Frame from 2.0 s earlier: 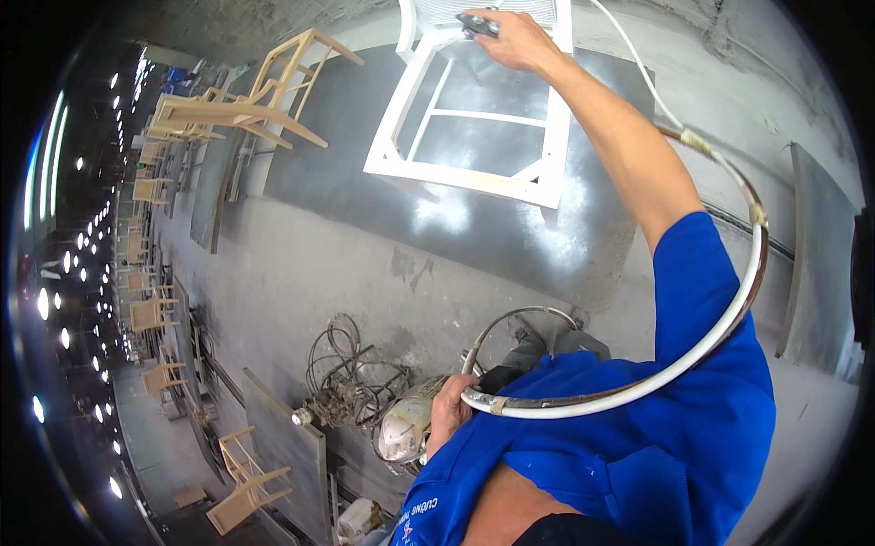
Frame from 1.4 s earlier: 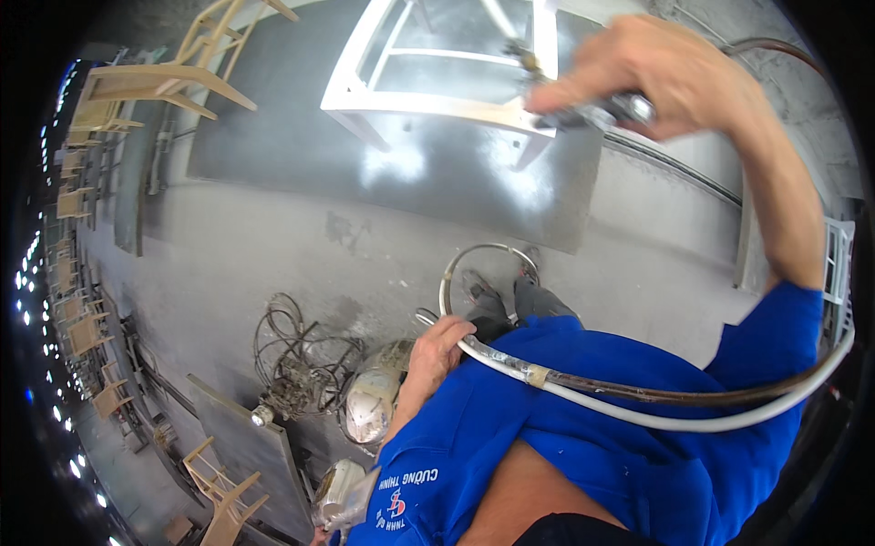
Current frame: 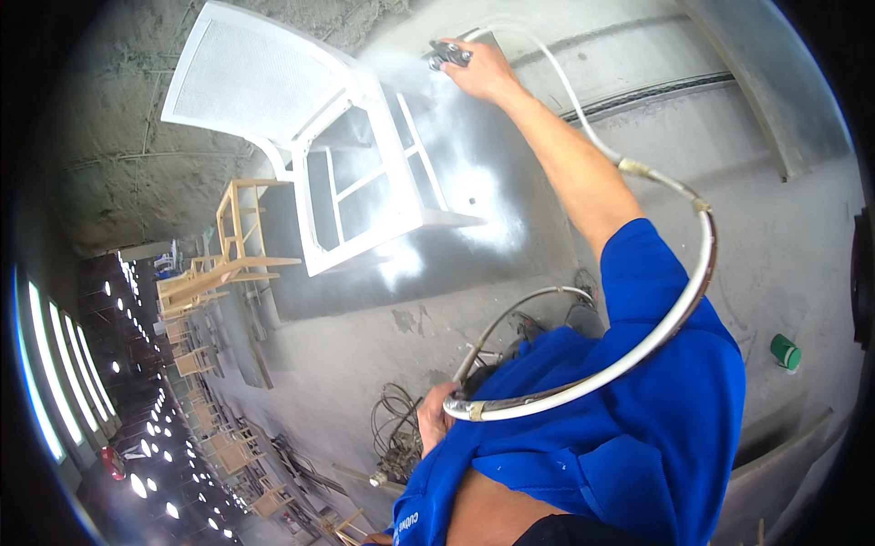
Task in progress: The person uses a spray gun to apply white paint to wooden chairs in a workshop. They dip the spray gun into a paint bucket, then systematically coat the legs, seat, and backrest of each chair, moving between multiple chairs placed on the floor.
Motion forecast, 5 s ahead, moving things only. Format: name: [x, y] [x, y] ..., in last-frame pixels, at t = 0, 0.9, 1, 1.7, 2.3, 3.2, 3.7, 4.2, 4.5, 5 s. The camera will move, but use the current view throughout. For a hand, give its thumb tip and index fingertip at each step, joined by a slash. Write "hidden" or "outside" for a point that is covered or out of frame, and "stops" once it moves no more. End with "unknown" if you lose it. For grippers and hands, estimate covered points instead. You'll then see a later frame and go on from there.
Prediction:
metal spray gun: [448, 55] [430, 29] [428, 21] [601, 197] [334, 183] [295, 166] [260, 240] [311, 329] [362, 319] [406, 284]
paired white and brown hoses: [688, 303] [629, 266] [629, 267] [643, 422] [365, 534] [206, 424] [197, 429] [256, 456] [323, 452] [342, 449]
left hand: [463, 397]/[456, 386] [446, 406]/[444, 392] [445, 404]/[444, 391] [431, 392]/[427, 380] [357, 398]/[350, 390] [316, 349]/[311, 341] [296, 351]/[292, 347] [286, 346]/[284, 342] [284, 351]/[282, 347] [284, 367]/[282, 361]
right hand: [443, 69]/[438, 46] [423, 36]/[424, 40] [413, 26]/[413, 30] [592, 200]/[595, 203] [339, 189]/[319, 174] [292, 180]/[303, 163] [258, 252]/[263, 234] [317, 334]/[306, 312] [365, 328]/[359, 306] [406, 294]/[406, 274]

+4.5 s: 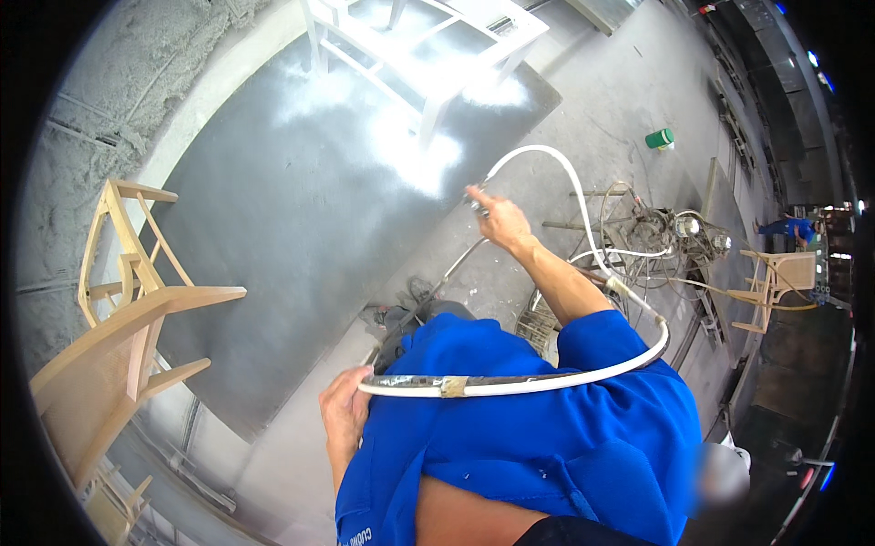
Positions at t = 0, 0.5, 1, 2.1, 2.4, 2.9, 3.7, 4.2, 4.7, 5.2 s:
metal spray gun: [477, 203] [500, 138] [393, 149] [290, 376] [279, 390] [151, 310] [197, 325] [146, 325] [106, 263] [122, 327]
paired white and brown hoses: [643, 358] [652, 307] [503, 343] [419, 461] [406, 453] [245, 373] [284, 400] [248, 405] [200, 342] [240, 419]
wooden cane-back chair: [130, 300] [130, 300] [130, 300] [134, 288] [92, 320] [72, 298] [77, 269] [74, 243] [68, 268] [69, 225]
left hand: [371, 380]/[366, 369] [396, 409]/[386, 398] [328, 430]/[318, 422] [202, 364]/[206, 365] [175, 386]/[174, 390] [114, 361]/[111, 367] [89, 332]/[92, 339] [73, 337]/[84, 331] [110, 366]/[111, 364] [83, 334]/[88, 330]
right hand: [483, 218]/[467, 185] [503, 150]/[493, 130] [381, 157]/[396, 136] [296, 388]/[276, 368] [283, 399]/[265, 378] [145, 320]/[150, 300] [189, 332]/[198, 315] [140, 336]/[142, 314] [103, 274]/[105, 254] [116, 335]/[118, 319]

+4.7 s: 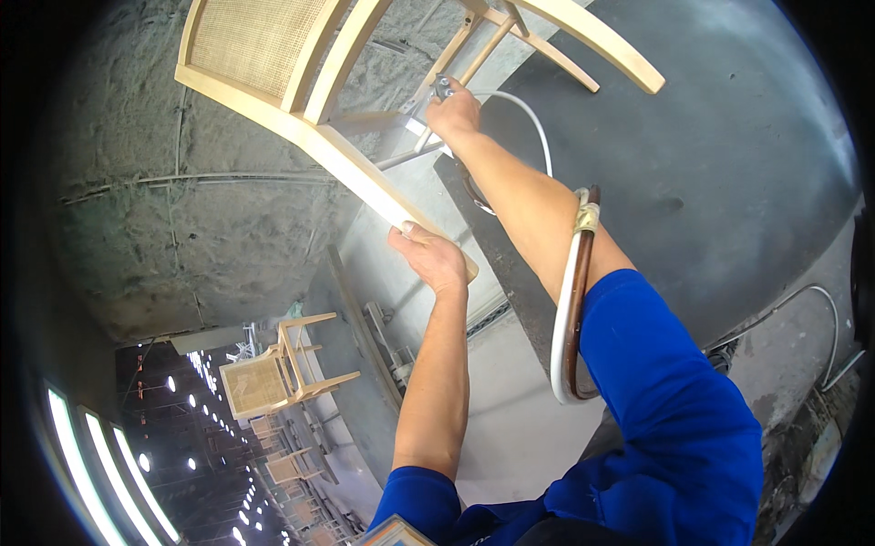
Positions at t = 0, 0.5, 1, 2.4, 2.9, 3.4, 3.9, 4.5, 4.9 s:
metal spray gun: [444, 90] [503, 153] [500, 32] [562, 70] [533, 94] [662, 130] [728, 65] outside outside
paired white and brown hoses: [582, 239] [667, 371] [700, 401] [657, 265] [637, 259] [647, 348] [771, 342] [794, 235] [822, 224]
wooden cane-back chair: [362, 82] [370, 44] [368, 44] [377, 24] [379, 26] [380, 16] [358, 25] [349, 38] [354, 33]
left hand: [406, 225]/[404, 225] [364, 171]/[373, 173] [376, 169]/[380, 171] [335, 133]/[352, 139] [333, 123]/[354, 133] [331, 126]/[350, 136] [342, 166]/[350, 172] [363, 200]/[364, 197] [376, 200]/[376, 200]
right hand: [435, 101]/[443, 81] [488, 158]/[490, 140] [485, 55]/outside [560, 79]/[553, 53] [530, 103]/[519, 78] [652, 127]/[669, 119] [730, 65]/[711, 44] outside outside

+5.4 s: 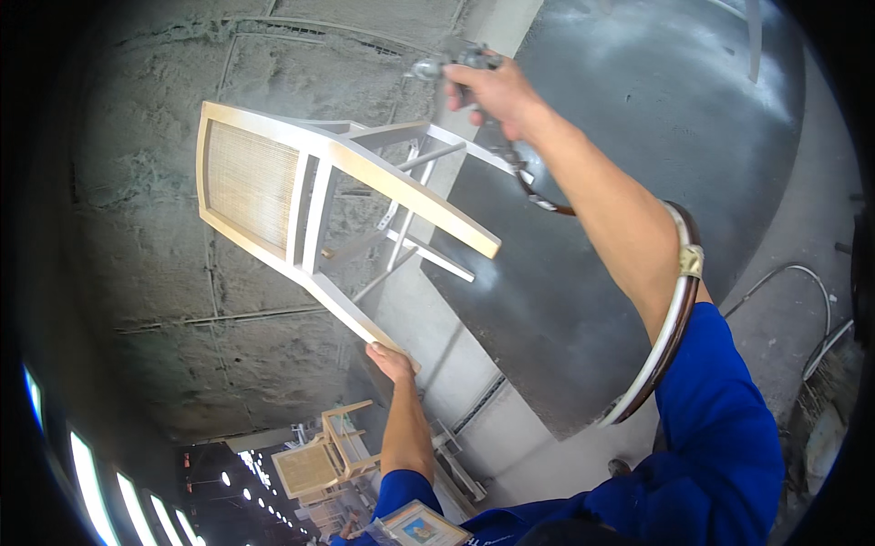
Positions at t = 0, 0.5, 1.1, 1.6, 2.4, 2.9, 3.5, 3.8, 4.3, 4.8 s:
metal spray gun: [465, 66] [554, 155] [284, 285] [158, 158] [158, 260] [266, 308] [313, 312] [354, 309] [373, 343] [267, 427]
paired white and brown hoses: [690, 262] [682, 399] [515, 484] [431, 295] [291, 514] [349, 503] [372, 535] [374, 478] [400, 521] outside
wooden cane-back chair: [335, 207] [336, 206] [331, 215] [328, 200] [325, 208] [319, 232] [338, 247] [333, 244] [341, 244] [336, 256]
left hand: [373, 345]/[375, 340] [370, 333]/[372, 328] [397, 317]/[395, 315] [426, 318]/[430, 310] [433, 302]/[439, 292] [396, 262]/[411, 254] [387, 271]/[402, 262] [396, 271]/[407, 262] [395, 271]/[406, 252] [404, 278]/[416, 269]
right hand: [445, 74]/[447, 81] [536, 173]/[535, 133] [290, 304]/[277, 272] [164, 179]/[151, 146] [170, 269]/[152, 254] [273, 313]/[264, 302] [320, 318]/[312, 307] [358, 314]/[354, 306] [382, 350]/[386, 340] [281, 433]/[269, 420]

